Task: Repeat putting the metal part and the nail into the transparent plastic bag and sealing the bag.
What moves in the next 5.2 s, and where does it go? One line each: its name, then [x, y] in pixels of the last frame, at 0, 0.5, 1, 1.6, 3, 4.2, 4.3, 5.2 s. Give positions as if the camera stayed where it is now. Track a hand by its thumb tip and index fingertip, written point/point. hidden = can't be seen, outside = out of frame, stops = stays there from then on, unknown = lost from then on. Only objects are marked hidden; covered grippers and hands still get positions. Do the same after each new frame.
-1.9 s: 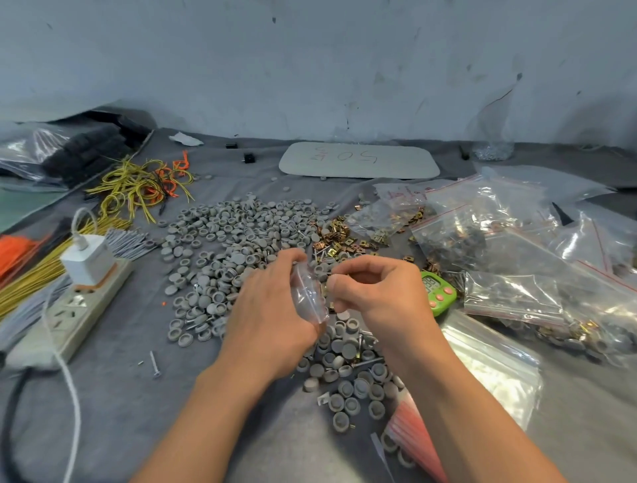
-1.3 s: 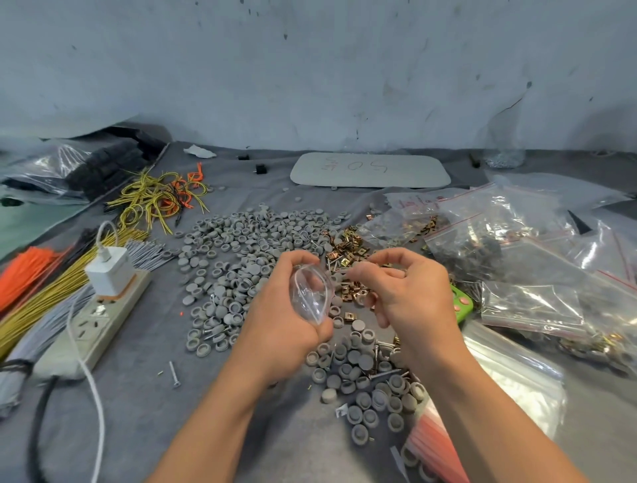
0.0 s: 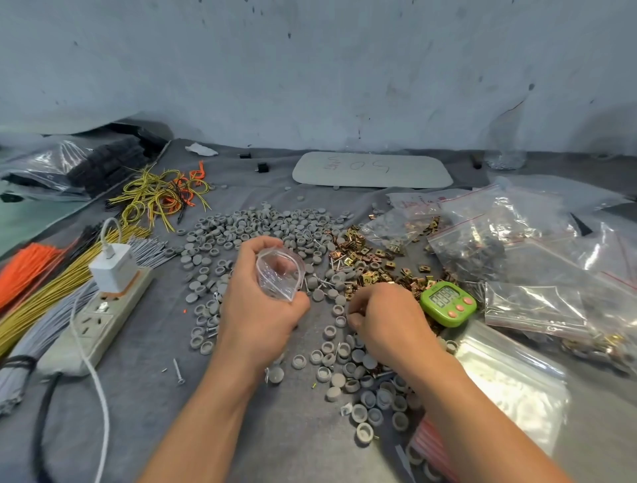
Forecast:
small transparent zip bag: [280, 276] [292, 281] [289, 277] [299, 285] [293, 286] [298, 288] [303, 292] [304, 295]
brass metal clip: hidden [343, 278] [337, 284] [335, 292] [337, 295] hidden hidden hidden
left hand: [305, 303]/[285, 246] [309, 305]/[296, 253] [314, 296]/[296, 246] [329, 304]/[322, 253] [332, 308]/[298, 225] [299, 309]/[286, 233] [301, 313]/[291, 235] [305, 317]/[292, 238]
right hand: [353, 316]/[348, 319] [347, 276]/[331, 276] [346, 286]/[335, 284] [338, 288]/[328, 295] [334, 315]/[335, 291] [386, 300]/[389, 296] [376, 303]/[383, 294] [385, 303]/[383, 303]

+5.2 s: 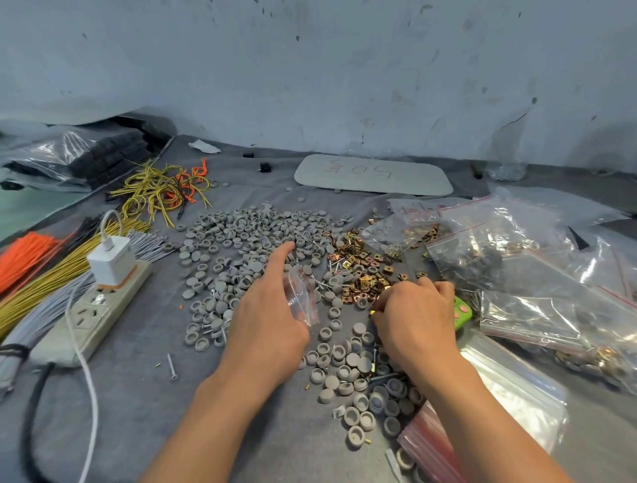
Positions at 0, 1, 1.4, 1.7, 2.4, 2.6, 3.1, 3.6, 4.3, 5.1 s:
small transparent zip bag: [302, 296] [309, 300] [294, 280] [319, 284] [327, 312] [324, 318] [324, 320] [326, 317] [343, 288] [558, 317]
brass metal clips: [374, 313] [360, 298] hidden hidden hidden hidden hidden hidden hidden hidden
left hand: [301, 317]/[293, 238] [333, 317]/[326, 234] [326, 302]/[292, 215] [354, 325]/[300, 211] [302, 270]/[303, 268] [321, 284]/[318, 277] [324, 282]/[325, 280] [316, 276]/[318, 279] [319, 241]/[341, 247] [627, 377]/[601, 336]
right hand: [382, 307]/[379, 308] [315, 300]/[313, 298] [339, 276]/[333, 278] [328, 294]/[324, 304] [352, 275]/[352, 282] [338, 282]/[338, 284] [329, 278]/[330, 280] [340, 277]/[337, 282] [351, 306]/[337, 303] [585, 333]/[581, 331]

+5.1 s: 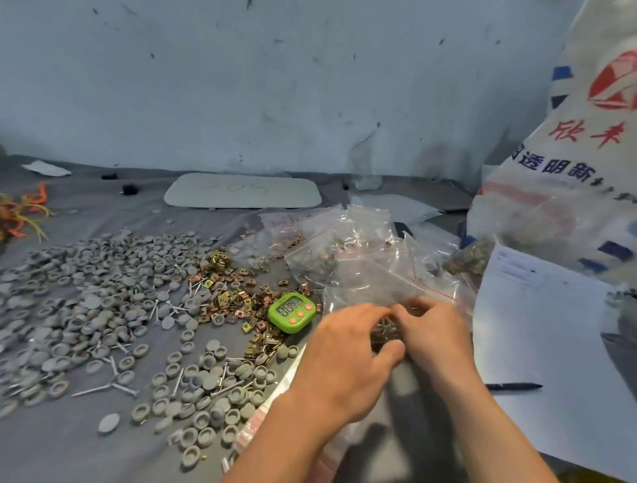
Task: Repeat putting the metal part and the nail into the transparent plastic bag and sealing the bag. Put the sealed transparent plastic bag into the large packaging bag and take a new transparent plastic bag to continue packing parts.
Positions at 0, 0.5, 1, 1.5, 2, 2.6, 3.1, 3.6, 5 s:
small transparent zip bag: hidden hidden hidden [313, 411] [313, 411] [321, 410] [344, 322] [188, 300] [108, 407]
left hand: [400, 339]/[393, 311] [357, 349]/[370, 332] [332, 410]/[341, 391] [284, 383]/[300, 384] [291, 428]/[288, 426] [300, 379]/[300, 382] [312, 405]/[318, 390] [215, 307]/[238, 327] [114, 363]/[107, 369]
right hand: [392, 310]/[392, 309] [386, 316]/[389, 284] [370, 327]/[349, 322] [318, 422]/[303, 354] [330, 393]/[315, 345] [314, 419]/[308, 415] [366, 333]/[349, 341] [222, 324]/[205, 330] [115, 342]/[112, 381]

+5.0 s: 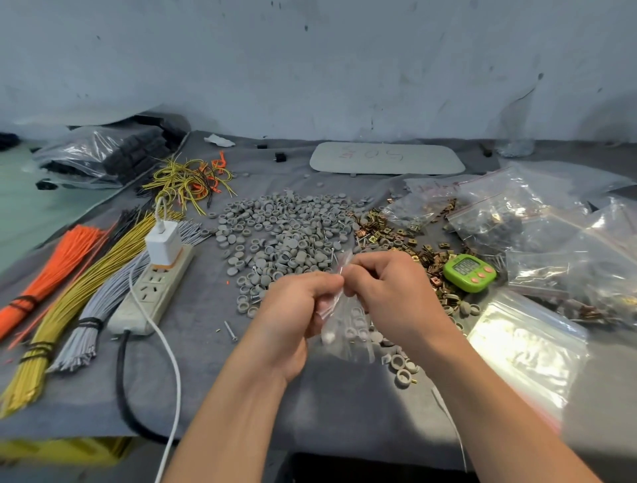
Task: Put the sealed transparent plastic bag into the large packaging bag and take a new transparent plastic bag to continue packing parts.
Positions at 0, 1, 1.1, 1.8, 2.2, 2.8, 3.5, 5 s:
small transparent zip bag: [347, 321] [339, 240] [334, 225] [299, 248] [326, 257] [338, 252] [342, 293] [303, 288]
left hand: [343, 287]/[343, 290] [353, 269]/[354, 269] [363, 281]/[361, 282] [329, 274]/[329, 292] [360, 289]/[359, 304] [367, 285]/[359, 304] [322, 306]/[338, 257] [330, 295]/[316, 258]
right hand: [344, 271]/[351, 300] [348, 268]/[340, 260] [350, 270]/[344, 241] [329, 260]/[307, 296] [377, 242]/[314, 274] [388, 240]/[337, 246] [387, 245]/[359, 279] [350, 255]/[339, 254]

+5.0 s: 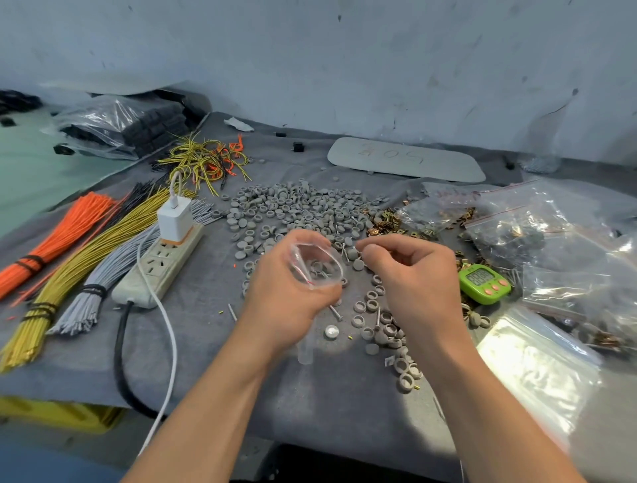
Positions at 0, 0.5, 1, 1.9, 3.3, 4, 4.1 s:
small transparent zip bag: [314, 279] [293, 283] [329, 285] [296, 266] [317, 276] [326, 297] [322, 298]
left hand: [339, 289]/[330, 249] [308, 255]/[302, 227] [350, 305]/[343, 252] [318, 270]/[306, 230] [321, 298]/[323, 231] [331, 312]/[339, 243] [327, 312]/[341, 244]
right hand: [365, 250]/[355, 247] [360, 303]/[357, 311] [334, 271]/[325, 269] [344, 322]/[338, 325] [373, 308]/[359, 307] [327, 274]/[318, 268] [321, 280]/[308, 267]

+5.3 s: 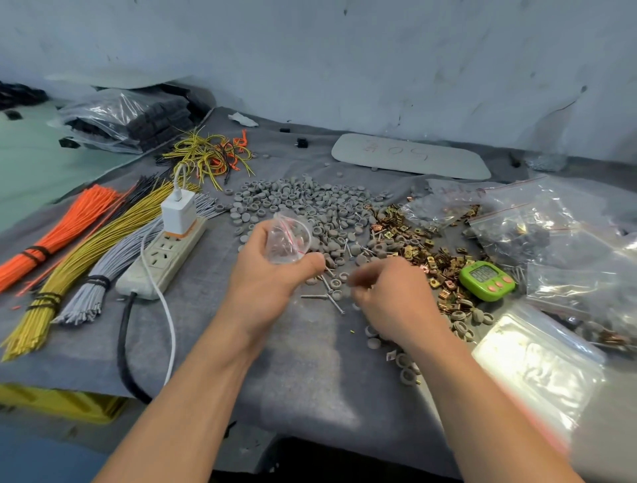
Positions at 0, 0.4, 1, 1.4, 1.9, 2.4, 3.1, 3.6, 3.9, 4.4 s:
small transparent zip bag: [288, 242] [304, 259] [308, 266] [298, 269] [311, 283] [308, 263] [273, 255] [324, 271] [320, 264] [270, 237]
gray plastic cap: hidden hidden [369, 289] [365, 293] [369, 243] hidden hidden hidden hidden hidden
silver nails: [328, 300] [328, 300] [328, 300] [328, 300] [328, 300] [328, 300] [339, 274] [346, 256] hidden hidden
left hand: [325, 262]/[303, 234] [332, 290]/[310, 239] [334, 276]/[320, 245] [313, 241]/[313, 227] [328, 265]/[331, 247] [334, 269]/[326, 247] [292, 239]/[287, 223] [341, 286]/[331, 242] [343, 284]/[337, 245] [299, 245]/[284, 217]
right hand: [358, 288]/[343, 291] [349, 267]/[346, 270] [379, 245]/[368, 243] [367, 289]/[365, 289] [368, 235]/[360, 241] [369, 234]/[358, 233] [360, 282]/[349, 291] [354, 262]/[348, 256] [358, 245]/[347, 236] [377, 304]/[379, 304]

